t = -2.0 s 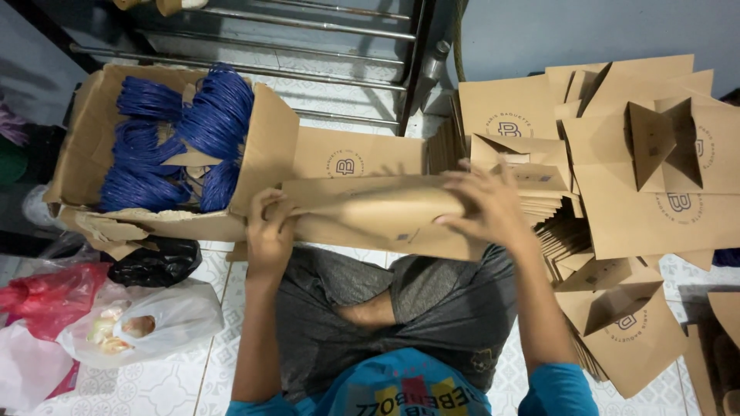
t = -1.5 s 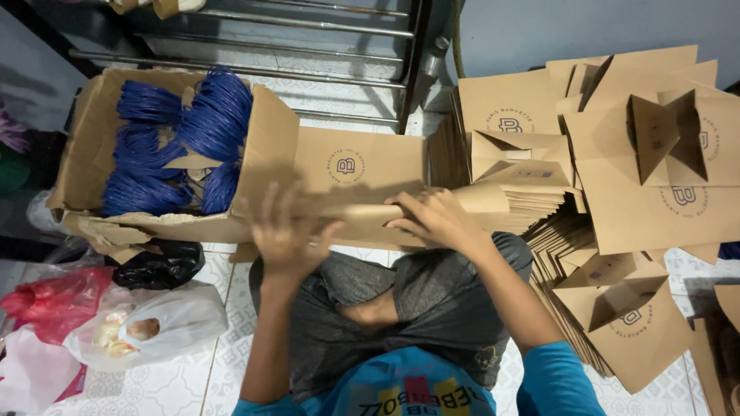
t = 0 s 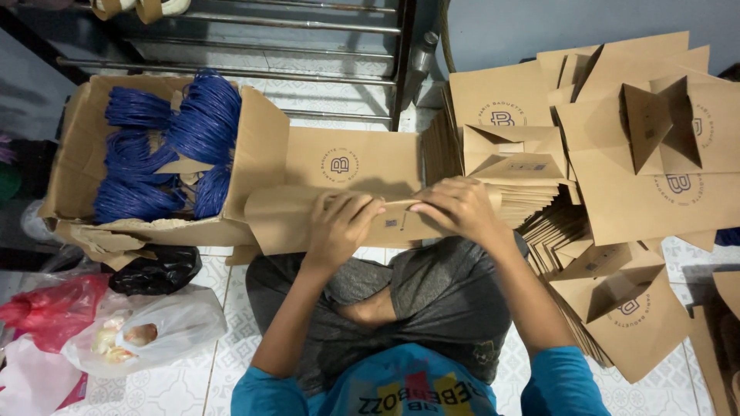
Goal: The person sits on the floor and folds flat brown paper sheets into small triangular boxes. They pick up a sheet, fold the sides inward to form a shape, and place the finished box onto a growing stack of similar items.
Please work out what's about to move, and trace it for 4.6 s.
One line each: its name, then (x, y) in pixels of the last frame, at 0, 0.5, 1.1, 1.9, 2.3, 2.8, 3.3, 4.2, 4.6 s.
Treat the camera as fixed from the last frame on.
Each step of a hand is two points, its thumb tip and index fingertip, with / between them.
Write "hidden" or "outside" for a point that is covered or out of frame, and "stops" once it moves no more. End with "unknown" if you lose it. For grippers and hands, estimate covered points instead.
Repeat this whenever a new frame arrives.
brown paper bag with logo: (376, 216) (376, 218) (372, 221) (375, 224) (369, 227) (352, 232) (379, 252) (374, 248) (362, 225)
left hand: (376, 205)/(379, 203) (385, 204)/(383, 201) (373, 203)/(371, 204) (311, 208)/(304, 208) (275, 219)/(270, 223) (257, 216)/(275, 212) (279, 224)/(276, 232) (274, 208)/(279, 212) (257, 201)/(264, 204)
right hand: (414, 206)/(418, 204) (399, 207)/(409, 209) (465, 205)/(466, 209) (481, 189)/(485, 192) (479, 184)/(483, 187) (409, 200)/(418, 200) (288, 233)/(291, 231) (309, 218)/(310, 218) (394, 207)/(392, 206)

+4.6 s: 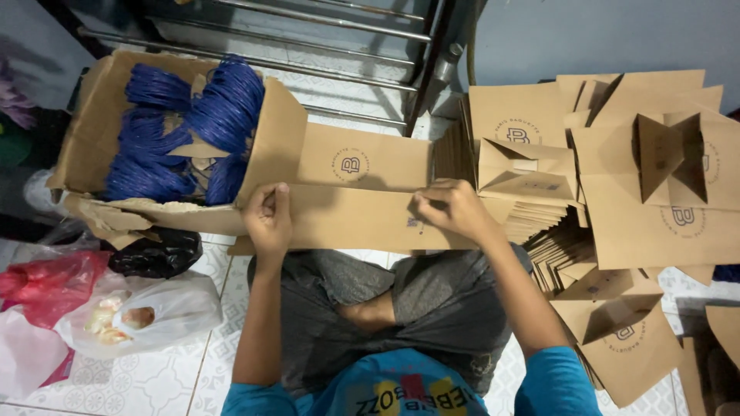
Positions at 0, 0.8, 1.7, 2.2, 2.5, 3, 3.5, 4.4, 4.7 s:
brown paper bag with logo: (382, 218) (398, 212) (498, 132) (410, 174) (376, 196) (372, 208) (374, 211) (376, 200) (369, 197)
left hand: (281, 185)/(288, 190) (283, 182)/(285, 183) (354, 222)/(337, 181) (377, 236)/(371, 236) (350, 238)/(333, 244) (342, 247)/(328, 248) (358, 267)/(357, 263) (381, 261)/(375, 230) (380, 258)/(375, 228)
right hand: (415, 204)/(412, 203) (531, 201)/(528, 188) (563, 173)/(550, 169) (412, 226)/(425, 230) (373, 260)/(369, 261) (367, 253)/(364, 236) (370, 256)/(366, 236) (361, 197)/(369, 175) (357, 172)/(374, 151)

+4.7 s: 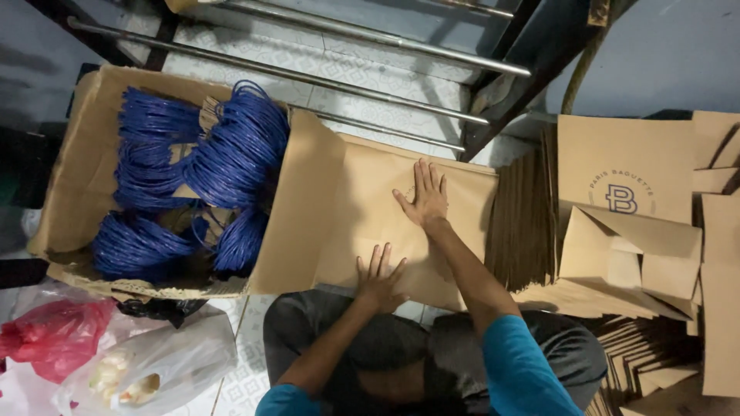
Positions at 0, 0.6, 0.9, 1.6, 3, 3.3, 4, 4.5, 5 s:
brown paper bag with logo: (402, 222) (406, 227) (406, 235) (408, 244) (402, 243) (401, 244) (399, 243) (400, 238) (403, 237)
left hand: (407, 297)/(405, 259) (413, 238)/(409, 220) (419, 217)/(418, 186) (428, 217)/(411, 182) (354, 180)/(341, 159) (362, 183)/(362, 163) (365, 187)/(353, 165) (408, 233)/(399, 203) (403, 239)/(388, 207)
right hand: (391, 192)/(414, 164) (408, 189)/(416, 168) (421, 197)/(420, 175) (470, 200)/(483, 185) (463, 202)/(485, 188) (462, 201)/(483, 186) (458, 202)/(480, 187) (456, 204)/(469, 189) (431, 209)/(444, 187)

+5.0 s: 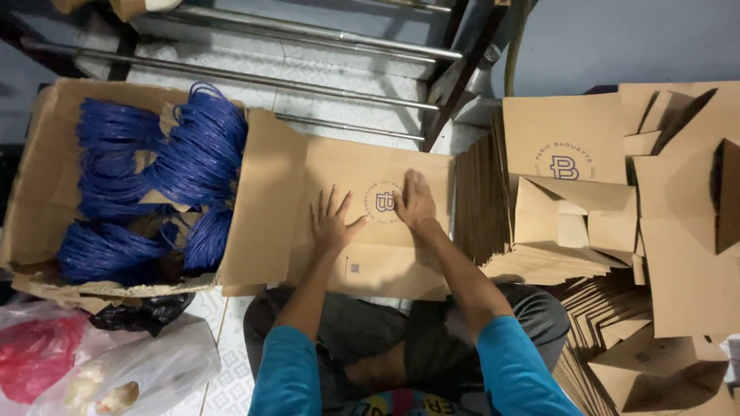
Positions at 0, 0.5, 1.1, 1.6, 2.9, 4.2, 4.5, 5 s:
brown paper bag with logo: (370, 220) (372, 225) (362, 217) (389, 227) (373, 233) (402, 230) (397, 208) (375, 220)
left hand: (368, 220)/(352, 192) (364, 223)/(349, 200) (361, 284)/(356, 259) (389, 187)/(397, 158) (355, 236)/(348, 226) (353, 240)/(347, 219) (340, 219)/(341, 206) (342, 213)/(340, 217)
right hand: (394, 191)/(404, 169) (413, 186)/(449, 171) (413, 175)/(414, 161) (458, 235)/(454, 232) (440, 221)/(426, 207) (451, 216)/(446, 218) (455, 200)/(439, 198) (412, 218)/(412, 208)

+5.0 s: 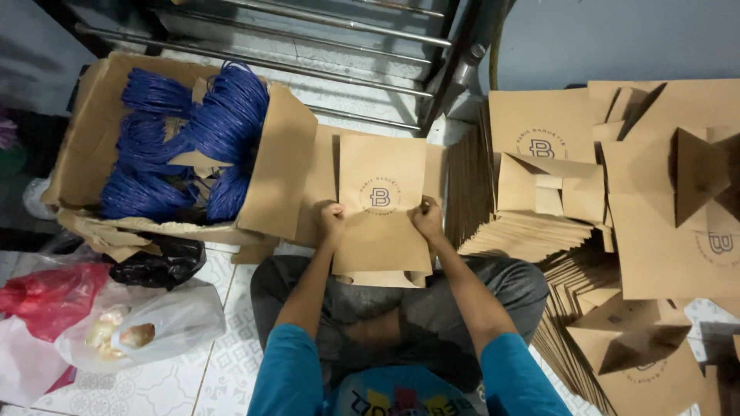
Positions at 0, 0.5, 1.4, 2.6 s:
brown paper bag with logo: (380, 208) (373, 193) (374, 191) (366, 192)
left hand: (349, 201)/(347, 204) (354, 196)/(338, 181) (355, 211)/(344, 183) (356, 213)/(350, 185)
right hand: (415, 206)/(415, 197) (390, 194)/(392, 189) (351, 207)/(345, 188) (349, 200)/(352, 176)

